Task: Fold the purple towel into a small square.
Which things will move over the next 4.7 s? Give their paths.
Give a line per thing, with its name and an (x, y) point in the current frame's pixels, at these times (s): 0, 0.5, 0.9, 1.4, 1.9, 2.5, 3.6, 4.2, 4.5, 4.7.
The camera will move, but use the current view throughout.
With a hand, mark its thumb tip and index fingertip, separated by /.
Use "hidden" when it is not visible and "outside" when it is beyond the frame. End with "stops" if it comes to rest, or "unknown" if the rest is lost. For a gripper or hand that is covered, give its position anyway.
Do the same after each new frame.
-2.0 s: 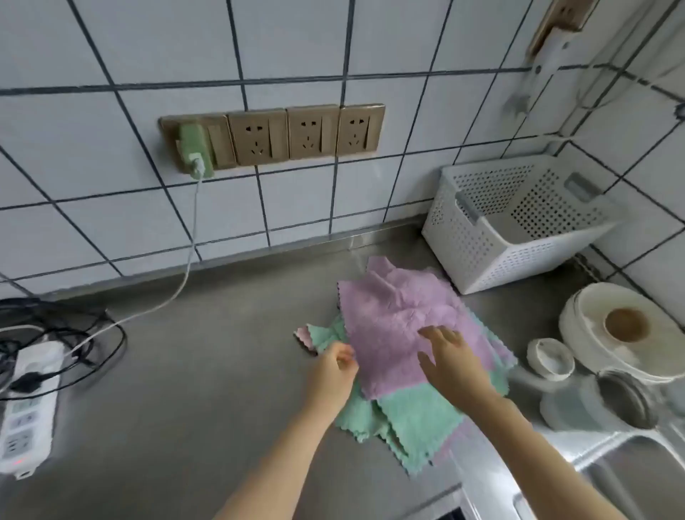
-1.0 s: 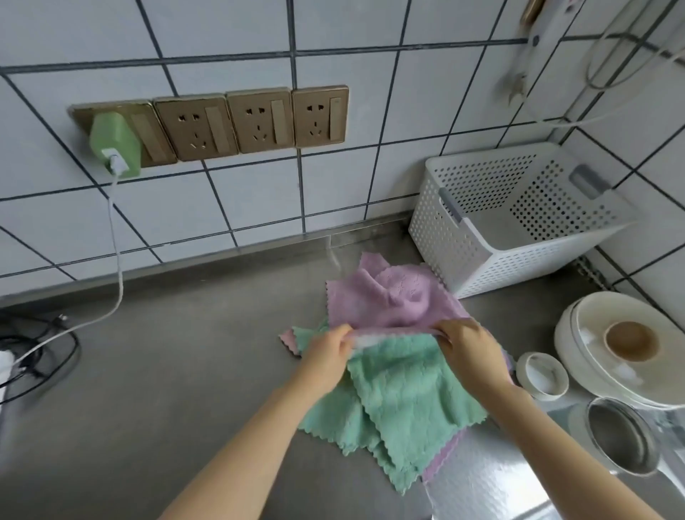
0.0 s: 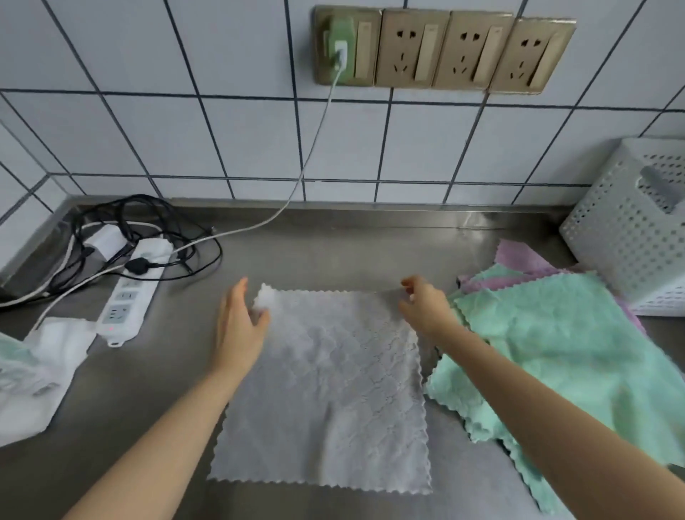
purple and grey towel: (326, 386) (329, 396) (329, 396) (330, 390) (325, 495) (323, 401) (319, 451) (313, 463) (338, 508) outside
left hand: (264, 310)/(245, 284) (313, 411)/(314, 353) (313, 508)/(310, 428) (261, 436)/(272, 429) outside (246, 385)/(222, 404) outside/(311, 442) (331, 511)/(327, 446) (338, 496)/(372, 466) outside
right hand: (406, 302)/(402, 290) (353, 389)/(350, 355) (353, 504)/(361, 426) (391, 461)/(375, 441) outside (412, 367)/(410, 387) (381, 479)/(361, 459) (415, 486)/(416, 493) outside (443, 475)/(429, 437)

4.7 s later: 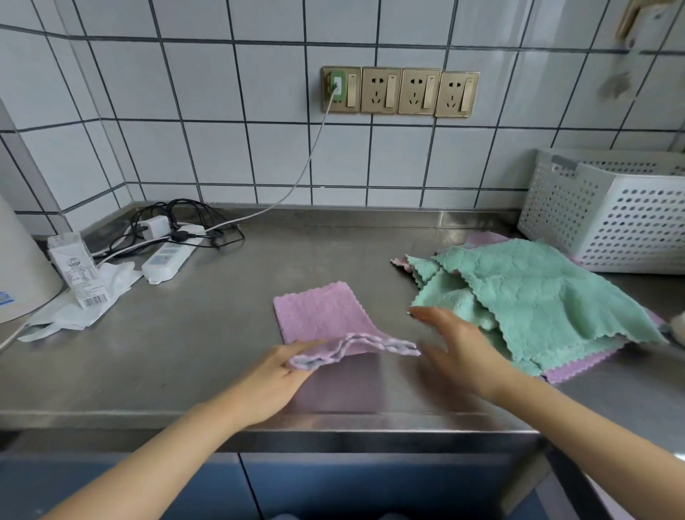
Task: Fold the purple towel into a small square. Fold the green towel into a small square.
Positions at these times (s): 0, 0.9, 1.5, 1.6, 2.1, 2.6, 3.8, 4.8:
purple and grey towel: (334, 327) (337, 317) (329, 327) (330, 326) (328, 325) (330, 328) (247, 265) (244, 265)
left hand: (326, 357)/(355, 354) (299, 326)/(292, 338) (290, 326)/(283, 339) (290, 325)/(283, 337) (333, 328)/(331, 307) (299, 340)/(300, 302) (214, 265)/(221, 260) (486, 326)/(486, 304)
right hand: (425, 346)/(410, 312) (369, 311)/(387, 326) (364, 306)/(378, 320) (368, 306)/(379, 320) (335, 310)/(336, 299) (373, 337)/(365, 306) (280, 270)/(272, 263) (501, 339)/(529, 331)

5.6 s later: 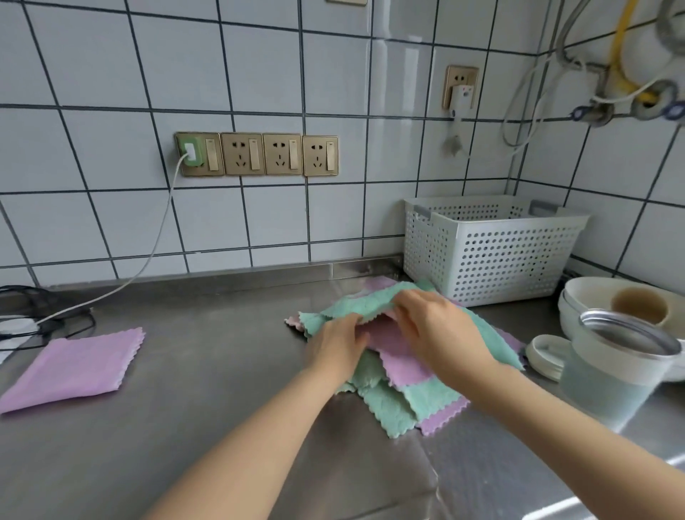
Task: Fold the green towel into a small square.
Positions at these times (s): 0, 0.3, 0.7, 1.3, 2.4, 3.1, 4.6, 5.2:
green and pink towel: (401, 327) (389, 321) (337, 302) (197, 359) (224, 455) (176, 475) (209, 440) (179, 446)
left hand: (364, 328)/(365, 319) (350, 300)/(345, 295) (271, 315)/(262, 338) (21, 314)/(52, 320) (122, 391)/(129, 355) outside/(157, 518) (100, 422)/(77, 439) (169, 507)/(190, 450)
right hand: (394, 305)/(404, 315) (371, 244)/(360, 249) (323, 193)/(322, 215) (277, 226)/(280, 269) (299, 350)/(293, 330) outside (284, 377)/(294, 378) (222, 459)/(221, 449)

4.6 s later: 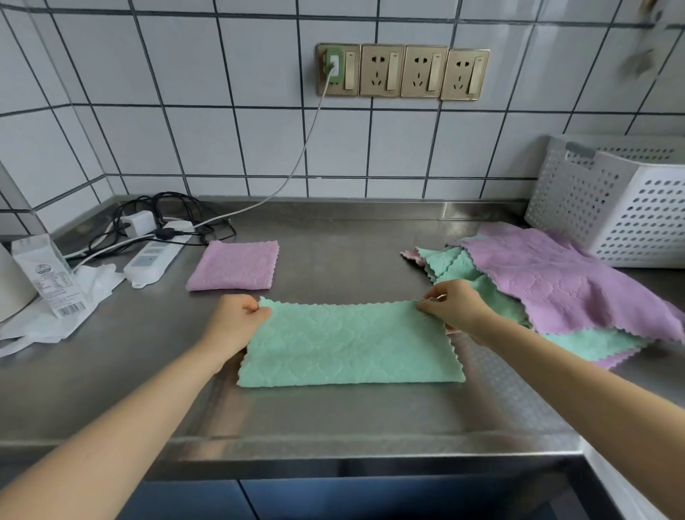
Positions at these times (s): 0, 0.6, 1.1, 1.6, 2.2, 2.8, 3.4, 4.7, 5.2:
green and pink towel: (351, 343) (345, 341) (345, 341) (348, 363) (366, 404) (347, 352) (345, 348) (335, 332) (237, 222)
left hand: (268, 311)/(257, 320) (354, 384)/(357, 346) (314, 439)/(309, 362) (376, 410)/(393, 364) (311, 425)/(360, 404) (308, 365)/(299, 381) (303, 351)/(293, 358) (303, 330)/(277, 283) (203, 226)/(193, 212)
right hand: (417, 303)/(424, 305) (385, 359)/(378, 351) (442, 380)/(429, 367) (405, 434)/(423, 442) (406, 417)/(394, 408) (380, 331)/(402, 347) (398, 324)/(398, 334) (371, 348)/(373, 297) (281, 236)/(278, 200)

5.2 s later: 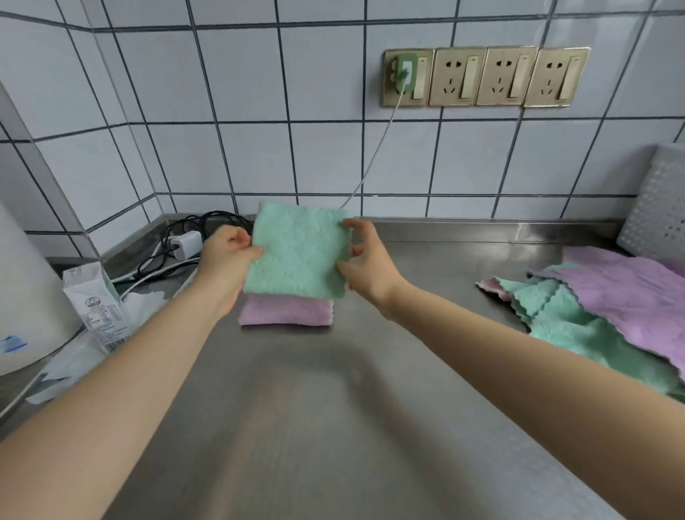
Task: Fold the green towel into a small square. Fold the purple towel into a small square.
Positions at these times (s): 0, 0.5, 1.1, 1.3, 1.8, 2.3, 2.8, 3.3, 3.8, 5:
green and pink towel: (300, 251) (292, 280) (293, 289) stops
purple and grey towel: (637, 300) (637, 300) (637, 300) (637, 300) (637, 300) (596, 285) (586, 234) (453, 289) (418, 423) (466, 455)
left hand: (260, 253)/(252, 239) (262, 290)/(263, 264) (246, 295)/(250, 286) (280, 285)/(285, 270) (543, 355)/(552, 346) outside/(680, 322) (581, 238)/(590, 254) (560, 235)/(472, 226) (338, 342)/(322, 341) outside/(444, 474)
right hand: (348, 266)/(344, 224) (340, 289)/(322, 270) (334, 291)/(328, 275) (364, 299)/(359, 277) (663, 373)/(667, 354) outside outside outside (572, 331)/(582, 347) outside

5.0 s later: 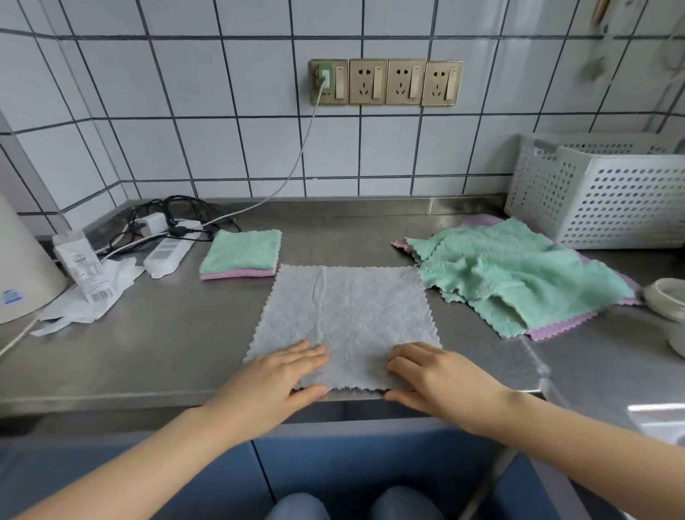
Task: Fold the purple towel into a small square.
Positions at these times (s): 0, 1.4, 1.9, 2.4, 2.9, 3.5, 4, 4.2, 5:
purple and grey towel: (345, 324) (343, 316) (342, 319) (341, 320) (341, 320) (348, 324) (350, 323) (367, 354) (354, 353)
left hand: (329, 389)/(337, 343) (273, 294)/(273, 294) (267, 299)/(260, 305) (279, 295)/(278, 275) (318, 383)/(322, 337) (368, 373)/(371, 325) (375, 358)/(384, 351) (321, 370)/(375, 346) (301, 365)/(316, 366)
right hand: (384, 387)/(397, 375) (418, 285)/(418, 291) (407, 284)/(412, 286) (417, 283)/(417, 273) (414, 352)/(401, 350) (380, 380)/(379, 382) (382, 360)/(377, 357) (398, 345)/(388, 342) (397, 354)/(392, 364)

